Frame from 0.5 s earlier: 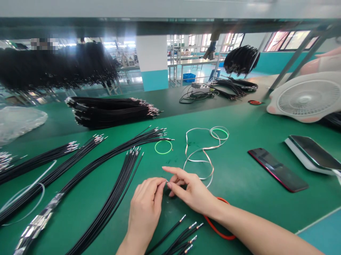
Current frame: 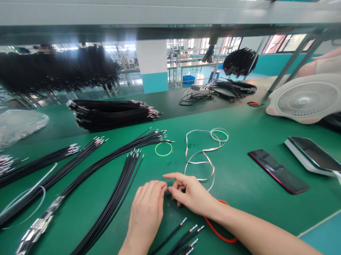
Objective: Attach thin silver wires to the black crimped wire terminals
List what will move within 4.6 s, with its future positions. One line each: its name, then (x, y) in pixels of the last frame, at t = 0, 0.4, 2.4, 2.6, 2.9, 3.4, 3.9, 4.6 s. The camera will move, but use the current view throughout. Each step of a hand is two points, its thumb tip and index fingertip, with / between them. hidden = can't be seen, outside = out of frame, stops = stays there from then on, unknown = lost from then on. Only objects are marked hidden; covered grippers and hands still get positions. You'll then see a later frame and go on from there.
black wire with crimped terminal: (167, 188) (165, 187) hidden hidden hidden hidden (121, 241) (120, 242)
right hand: (170, 187)/(163, 181) (169, 188)/(164, 190) (158, 181)/(162, 181) (156, 189)/(156, 185) unknown

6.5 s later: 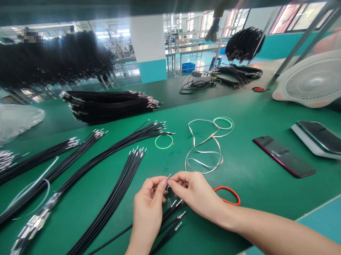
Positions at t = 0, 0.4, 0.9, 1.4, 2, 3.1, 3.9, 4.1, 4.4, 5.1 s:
thin silver foil strip: (211, 137) (212, 136) (213, 136) (213, 136) (203, 138) (194, 141) stops
orange-handled scissors: (221, 191) (221, 191) (221, 191) (221, 191) (221, 191) (221, 191) (221, 191) (221, 191) (221, 191) (204, 186)
black wire with crimped terminal: (126, 230) (125, 232) (122, 235) (122, 235) (122, 234) (125, 225) (127, 232) (126, 232) (113, 243) (110, 247)
left hand: (166, 179)/(167, 178) (165, 177)/(165, 177) (164, 176)/(166, 181) (165, 177)/(166, 180) (165, 183)/(165, 183) (166, 198)/(175, 193) (170, 193)/(176, 193) (172, 189)/(175, 193) (175, 184)/(174, 188) (179, 189)/(178, 186)
right hand: (169, 181)/(167, 187) (167, 181)/(165, 184) (167, 183)/(169, 191) (168, 179)/(170, 188) (175, 176)/(168, 175) (171, 182)/(180, 189) (171, 185)/(178, 190) (170, 182)/(175, 187) (196, 181)/(194, 185) (204, 202)/(198, 183)

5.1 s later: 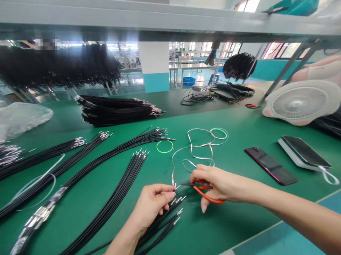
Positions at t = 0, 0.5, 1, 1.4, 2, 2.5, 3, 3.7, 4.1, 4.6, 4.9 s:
thin silver foil strip: (192, 147) (192, 148) (192, 148) (192, 148) (197, 147) (197, 147) (197, 147) (197, 147) (197, 147) (196, 153) (197, 151)
orange-handled scissors: (200, 187) (195, 186) (193, 187) (193, 187) (204, 186) (205, 180) stops
black wire with crimped terminal: (109, 243) (111, 242) (111, 242) (111, 242) (125, 226) (122, 230) (114, 239) (162, 209) stops
left hand: (177, 191)/(176, 189) (178, 193)/(176, 190) (178, 192)/(176, 190) (178, 192)/(176, 191) (175, 194)/(177, 195) (174, 192)/(174, 191) (173, 188)/(170, 188) (164, 189)/(170, 188) (166, 178)/(168, 179) (169, 177)/(171, 175) (169, 179)/(170, 177)
right hand: (200, 204)/(195, 187) (191, 195)/(194, 185) (188, 193)/(193, 186) (189, 190)/(192, 185) (196, 178)/(194, 178) (175, 189)/(180, 192) (175, 194)/(173, 192) (173, 180)/(169, 183) (173, 178)/(166, 173) (169, 178)/(170, 187) (172, 173)/(173, 174)

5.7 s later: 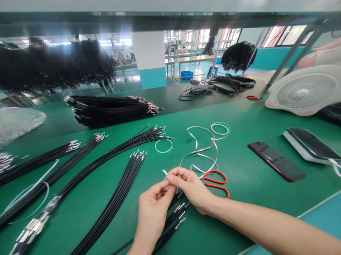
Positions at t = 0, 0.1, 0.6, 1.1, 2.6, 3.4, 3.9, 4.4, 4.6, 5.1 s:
left hand: (178, 185)/(175, 177) (178, 185)/(175, 176) (175, 184)/(174, 180) (167, 182)/(170, 176) (166, 180)/(171, 178) (162, 180)/(164, 176) (167, 181)/(170, 182) (165, 179)/(168, 178) (165, 180)/(168, 176) (124, 184)/(125, 187)
right hand: (167, 175)/(169, 178) (168, 174)/(169, 178) (169, 174)/(171, 179) (169, 179)/(170, 182) (168, 183)/(166, 171) (169, 181)/(169, 172) (170, 178)/(168, 172) (167, 184)/(164, 179) (167, 181)/(166, 179) (171, 173)/(173, 175)

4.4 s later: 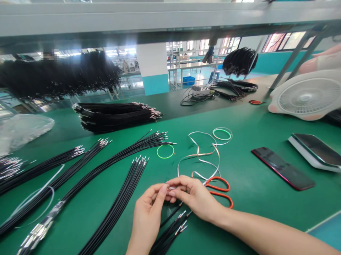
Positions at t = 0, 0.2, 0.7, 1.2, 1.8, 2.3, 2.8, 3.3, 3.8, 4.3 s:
black wire with crimped terminal: hidden hidden hidden hidden (128, 226) (132, 220) (139, 225) stops
left hand: (167, 185)/(170, 184) (167, 186)/(170, 182) (126, 190)/(127, 192) (127, 196)/(128, 195) (156, 184)/(157, 189) (161, 182)/(163, 186) (169, 186)/(171, 188) (171, 184)/(176, 176) (174, 187)/(172, 181) (175, 187)/(179, 182)
right hand: (169, 191)/(166, 185) (169, 188)/(168, 186) (173, 179)/(175, 182) (176, 176)/(177, 178) (176, 181)/(178, 183) (178, 178)/(179, 181) (177, 171)/(177, 175) (178, 180)/(180, 184) (177, 183)/(183, 188) (178, 181)/(184, 188)

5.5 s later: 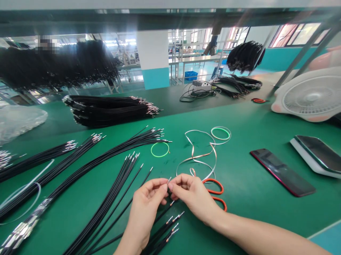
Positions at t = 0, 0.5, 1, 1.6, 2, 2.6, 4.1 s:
black wire with crimped terminal: (118, 237) (119, 236) (121, 233) (113, 242) (113, 238) (119, 223) (121, 232)
left hand: (169, 183)/(168, 181) (168, 179)/(167, 180) (166, 179)/(165, 182) (165, 180)/(165, 182) (169, 187)/(169, 187) (169, 190)/(172, 196) (171, 192)/(175, 201)
right hand: (168, 180)/(170, 185) (168, 180)/(169, 185) (168, 183)/(172, 188) (168, 181)/(170, 189) (178, 180)/(169, 173) (171, 179)/(176, 195) (172, 182)/(176, 192)

